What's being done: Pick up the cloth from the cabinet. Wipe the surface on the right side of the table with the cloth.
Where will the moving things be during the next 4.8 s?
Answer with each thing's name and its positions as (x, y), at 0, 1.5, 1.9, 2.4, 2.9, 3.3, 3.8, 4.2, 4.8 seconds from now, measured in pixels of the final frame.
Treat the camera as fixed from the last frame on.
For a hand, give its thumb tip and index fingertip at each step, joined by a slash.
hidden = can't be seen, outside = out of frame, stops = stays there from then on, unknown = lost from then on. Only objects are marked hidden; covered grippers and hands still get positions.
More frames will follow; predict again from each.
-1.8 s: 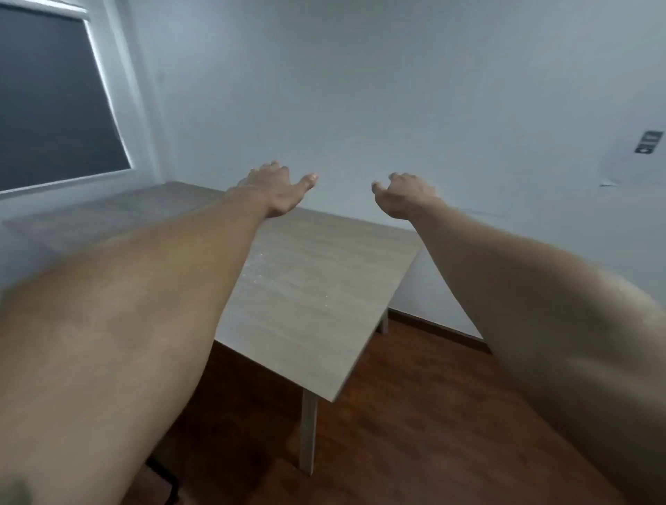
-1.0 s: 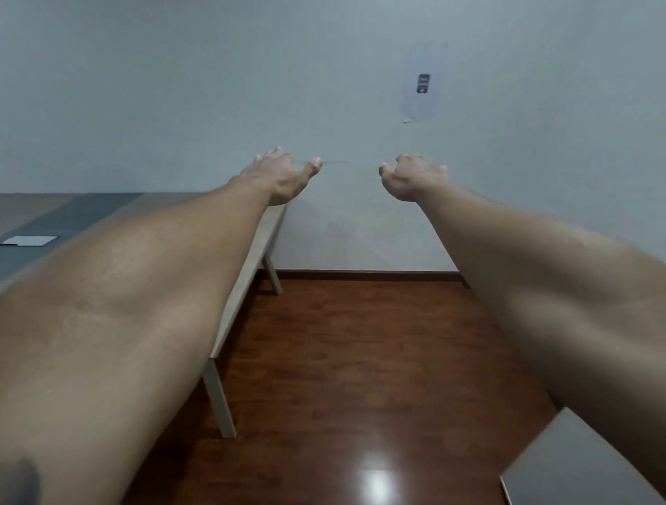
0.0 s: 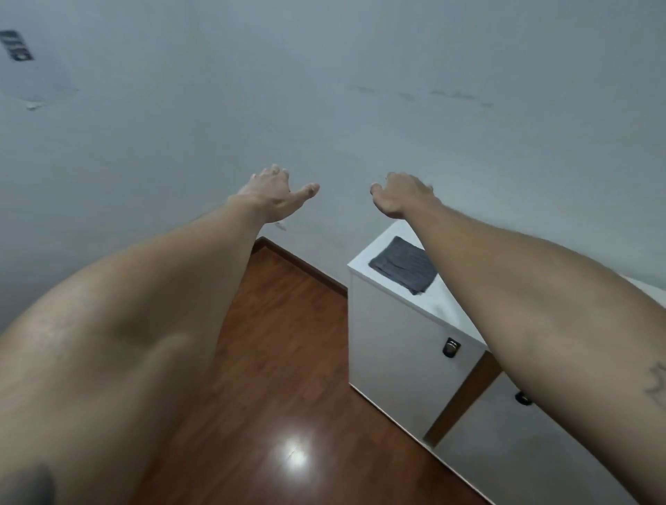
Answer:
folded dark gray cloth: (405, 266) (405, 266) (401, 271) (400, 277) (399, 277) (378, 288) (258, 343) (39, 472) outside
left hand: (315, 187)/(281, 178) (386, 311)/(396, 267) (382, 300)/(394, 264) (371, 285)/(392, 267) (366, 271)/(380, 273) (345, 279)/(361, 276) (222, 355)/(237, 331) outside/(6, 463) outside
right hand: (379, 186)/(391, 187) (398, 302)/(420, 280) (400, 307)/(419, 275) (418, 308)/(417, 282) (432, 299)/(421, 291) (420, 294)/(406, 297) (298, 320)/(279, 320) (103, 413)/(77, 430) outside

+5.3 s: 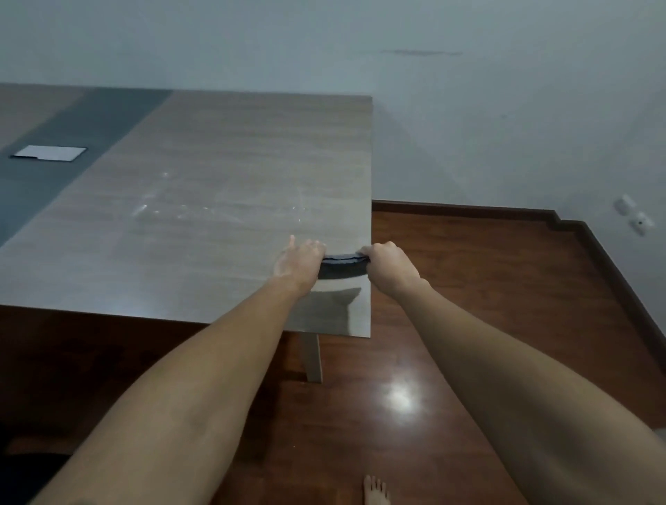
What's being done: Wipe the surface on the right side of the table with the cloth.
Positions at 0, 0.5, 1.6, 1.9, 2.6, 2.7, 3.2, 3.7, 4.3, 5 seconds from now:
folded dark gray cloth: (342, 267) (336, 304) (348, 211) (349, 174) (329, 166) (326, 178) (320, 252) (276, 283) (309, 296) (343, 318)
left hand: (305, 260)/(320, 248) (302, 310)/(295, 281) (274, 214)/(261, 203) (279, 177)/(267, 170) (280, 168)/(272, 162) (276, 178)/(269, 171) (247, 242)/(243, 230) (232, 253)/(226, 240) (230, 255)/(227, 241) (228, 260)/(224, 245)
right hand: (379, 264)/(361, 262) (343, 307)/(352, 289) (330, 209)/(341, 192) (333, 174)/(343, 161) (313, 168)/(323, 156) (309, 178)/(320, 165) (300, 256)/(317, 237) (254, 286)/(274, 262) (286, 295)/(311, 274) (320, 318)/(342, 297)

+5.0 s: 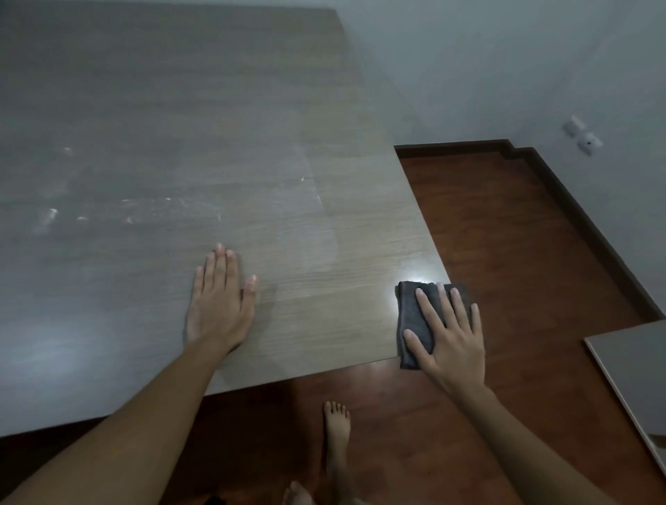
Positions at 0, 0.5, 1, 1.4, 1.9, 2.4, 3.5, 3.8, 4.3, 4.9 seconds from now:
folded dark gray cloth: (437, 325) (343, 334) (318, 254) (296, 175) (284, 111) (311, 135) (337, 118) (347, 98) (221, 109) (275, 127)
left hand: (247, 278)/(224, 253) (237, 279)/(213, 253) (227, 216)/(203, 194) (211, 153)/(189, 139) (208, 121)/(189, 110) (206, 113)/(188, 106) (198, 111)/(182, 106) (198, 112)/(182, 104) (142, 110)/(128, 109) (132, 117)/(115, 108)
right hand: (405, 330)/(419, 295) (306, 344)/(321, 298) (281, 255)/(295, 220) (266, 171)/(280, 145) (257, 108)/(271, 90) (293, 136)/(301, 115) (314, 119)/(324, 102) (320, 94)/(336, 81) (192, 111)/(202, 91) (249, 126)/(266, 111)

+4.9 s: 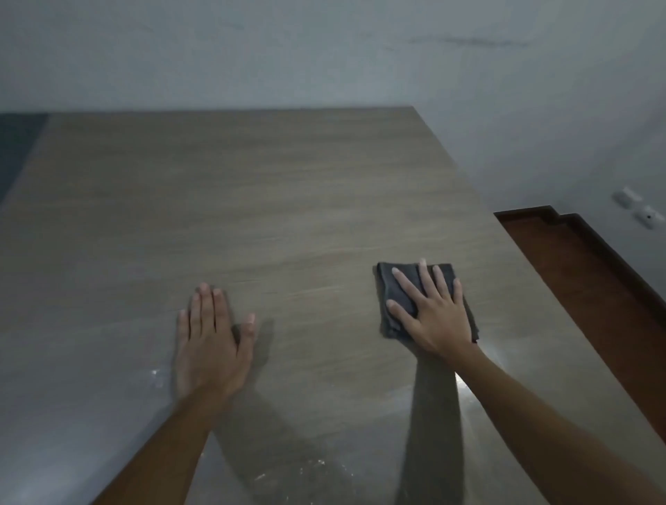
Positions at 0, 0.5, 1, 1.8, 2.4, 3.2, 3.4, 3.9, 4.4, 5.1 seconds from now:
folded dark gray cloth: (425, 302) (326, 351) (442, 365) (459, 417) outside outside outside outside outside (303, 321)
left hand: (247, 316)/(211, 289) (250, 323)/(216, 297) (277, 501)/(223, 448) outside outside outside outside outside outside (69, 431)/(34, 395)
right hand: (393, 304)/(399, 270) (294, 372)/(299, 324) (404, 370)/(409, 323) (419, 433)/(420, 373) outside outside outside outside outside (257, 327)/(276, 284)

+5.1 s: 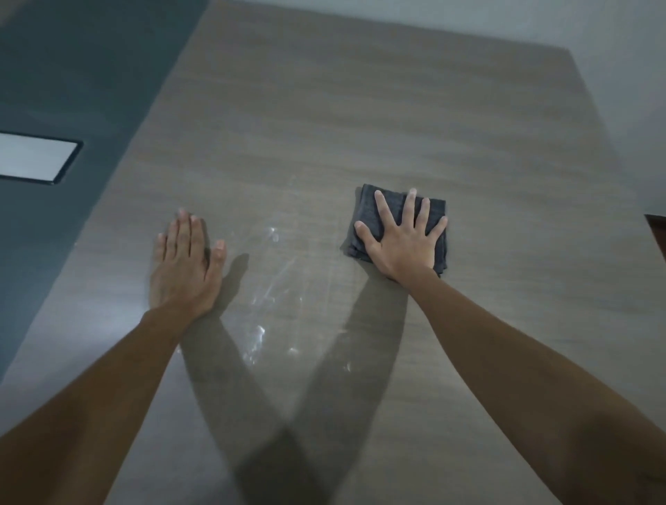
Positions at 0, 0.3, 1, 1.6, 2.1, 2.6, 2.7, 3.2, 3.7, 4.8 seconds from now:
folded dark gray cloth: (400, 228) (375, 171) (343, 248) outside outside outside outside outside outside (313, 174)
left hand: (218, 242)/(191, 215) (221, 196)/(198, 171) (216, 242)/(202, 210) (175, 421)/(156, 359) (164, 458)/(146, 395) (157, 491)/(140, 420) (154, 495)/(138, 423) (110, 473)/(106, 396) (121, 350)/(120, 295) (200, 171)/(187, 146)
right hand: (360, 219)/(382, 190) (336, 165)/(359, 141) (303, 249)/(327, 215) outside/(347, 448) outside outside outside outside outside/(258, 485) (273, 166)/(303, 143)

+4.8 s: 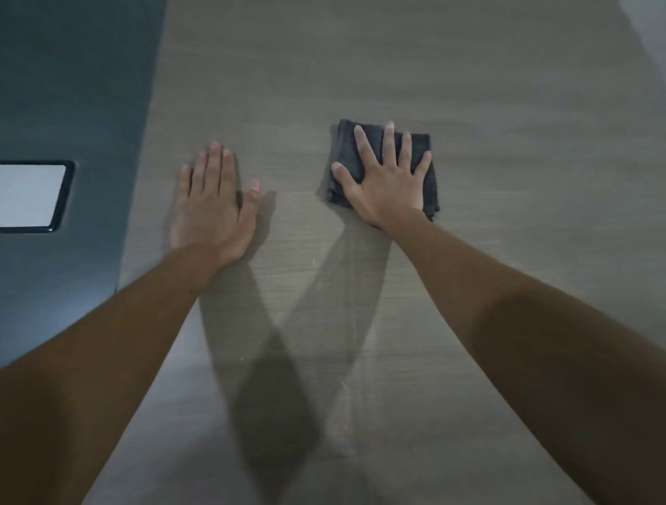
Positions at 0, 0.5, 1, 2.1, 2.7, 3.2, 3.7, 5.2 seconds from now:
folded dark gray cloth: (383, 169) (357, 254) (352, 471) (376, 147) (373, 236) (319, 139) (320, 226) (190, 185)
left hand: (251, 185)/(220, 152) (234, 275)/(205, 230) (199, 402)/(170, 335) (201, 180)/(168, 144) (149, 196)/(117, 163) (118, 194)/(96, 159) (86, 206)/(39, 170) (41, 203)/(20, 163)
right hand: (336, 165)/(362, 129) (308, 258)/(330, 209) (285, 477)/(318, 401) (333, 136)/(362, 109) (329, 244)/(343, 198) (263, 138)/(290, 107) (272, 238)/(289, 193) (139, 181)/(148, 139)

